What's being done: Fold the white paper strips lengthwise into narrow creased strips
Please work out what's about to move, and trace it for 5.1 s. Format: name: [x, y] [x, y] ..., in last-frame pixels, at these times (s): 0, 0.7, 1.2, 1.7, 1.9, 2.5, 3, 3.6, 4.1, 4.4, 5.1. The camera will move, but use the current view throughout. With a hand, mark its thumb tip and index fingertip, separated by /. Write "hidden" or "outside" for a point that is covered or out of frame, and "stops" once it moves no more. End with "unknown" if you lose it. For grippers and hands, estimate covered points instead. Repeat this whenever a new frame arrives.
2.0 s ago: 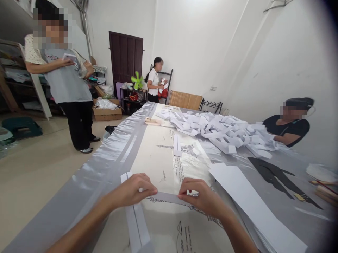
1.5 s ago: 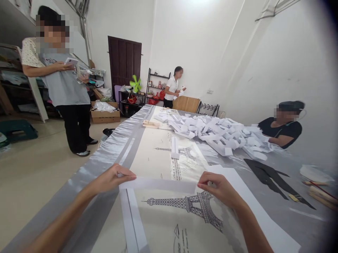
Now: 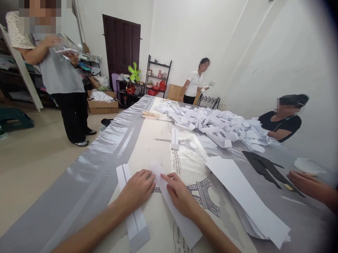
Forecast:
white paper strip: [172, 199] [168, 194] [168, 190] [167, 188] [167, 186] [169, 192] [170, 202] [170, 202] [170, 203] stops
left hand: [153, 181]/[155, 181] [158, 187]/[161, 181] [163, 195]/[164, 188] [165, 199]/[166, 186] [165, 198]/[166, 186] [161, 192]/[160, 180] [157, 187]/[161, 180] [158, 183]/[160, 172] [157, 183]/[158, 175] stops
right hand: [169, 184]/[161, 171] [170, 186]/[162, 181] [170, 187]/[167, 185] [174, 187]/[172, 185] [174, 187]/[171, 185] [173, 188]/[165, 182] [163, 189]/[158, 177] [163, 191]/[155, 176] [164, 192]/[155, 178] stops

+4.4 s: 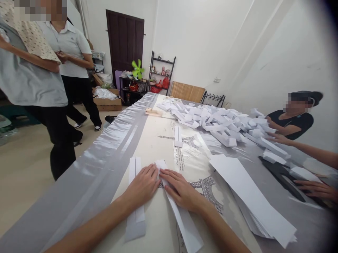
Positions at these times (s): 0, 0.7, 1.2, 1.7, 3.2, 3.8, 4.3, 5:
white paper strip: [174, 199] [173, 200] [172, 199] [173, 199] [174, 200] [178, 208] [174, 198] [173, 195]
left hand: [160, 180]/[160, 170] [159, 179]/[159, 172] [158, 179]/[158, 173] [160, 178]/[163, 170] [169, 184]/[164, 165] [173, 188]/[164, 165] [170, 183]/[164, 165] [158, 155]/[157, 152]
right hand: [166, 187]/[158, 174] [166, 188]/[157, 175] [166, 189]/[158, 173] [166, 190]/[158, 173] [185, 244]/[174, 218] outside/[179, 245] [182, 208]/[171, 196] [183, 209]/[171, 195]

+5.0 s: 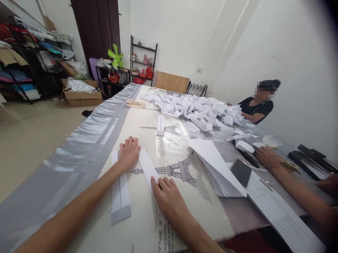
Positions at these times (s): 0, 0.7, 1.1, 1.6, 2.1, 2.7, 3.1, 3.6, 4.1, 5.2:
white paper strip: [153, 179] [153, 182] [155, 182] [167, 164] [155, 160] [162, 184] [161, 183] [157, 186] [157, 189] [156, 190]
left hand: [138, 145]/[137, 143] [145, 170]/[147, 166] [149, 169]/[145, 171] [146, 166]/[146, 167] [153, 164]/[149, 162] [149, 171]/[149, 159] [149, 173]/[148, 162] [149, 172]/[146, 163] [145, 172]/[143, 157] [141, 167]/[143, 161]
right hand: [161, 189]/[151, 178] [162, 202]/[156, 189] [166, 218]/[166, 217] [191, 158]/[189, 163] [169, 144]/[162, 147] [154, 168]/[153, 166] [153, 166]/[150, 159] [149, 165]/[142, 161] [145, 173]/[141, 164] [147, 175]/[140, 161]

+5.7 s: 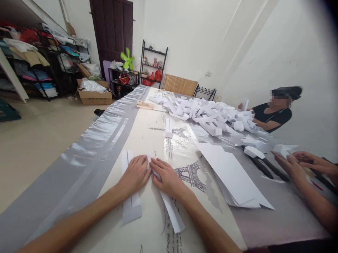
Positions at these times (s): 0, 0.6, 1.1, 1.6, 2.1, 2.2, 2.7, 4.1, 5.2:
left hand: [150, 168]/[151, 163] [146, 167]/[148, 164] [149, 168]/[154, 162] [150, 169]/[154, 167] [152, 167]/[154, 159] [153, 166]/[154, 158] [157, 168]/[154, 157] [165, 177]/[154, 156] [148, 156]/[147, 147]
right hand: [155, 175]/[148, 162] [155, 176]/[148, 164] [155, 175]/[147, 163] [155, 175]/[148, 163] [164, 195]/[153, 181] [167, 199]/[152, 183] [172, 205]/[155, 186] [174, 209]/[163, 190] unknown

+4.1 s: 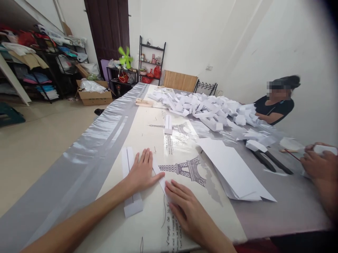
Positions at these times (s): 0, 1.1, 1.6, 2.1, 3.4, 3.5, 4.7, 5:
white paper strip: [164, 185] [162, 186] [163, 198] [167, 184] [143, 165] [148, 158] [147, 171] [145, 172]
left hand: [164, 172]/[154, 152] [147, 152]/[146, 143] [153, 184]/[156, 182] [150, 175]/[149, 175] [118, 154]/[119, 155] [120, 144]/[122, 138] [144, 158]/[145, 149] [143, 159]/[145, 149]

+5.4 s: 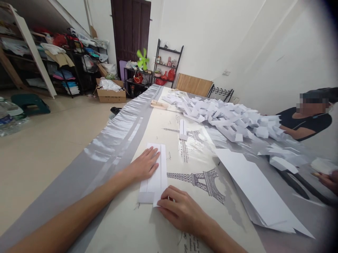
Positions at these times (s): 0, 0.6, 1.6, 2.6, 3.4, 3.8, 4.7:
left hand: [159, 164]/[162, 154] [159, 164]/[161, 154] [159, 164]/[160, 154] [158, 163]/[160, 153] [158, 163]/[160, 153] [158, 163]/[160, 153] [157, 165]/[166, 163]
right hand: [161, 207]/[158, 209] [158, 200]/[159, 208] [160, 199]/[158, 192] [161, 209]/[158, 216] [158, 196]/[156, 200] [158, 196]/[158, 192] [165, 223]/[156, 201]

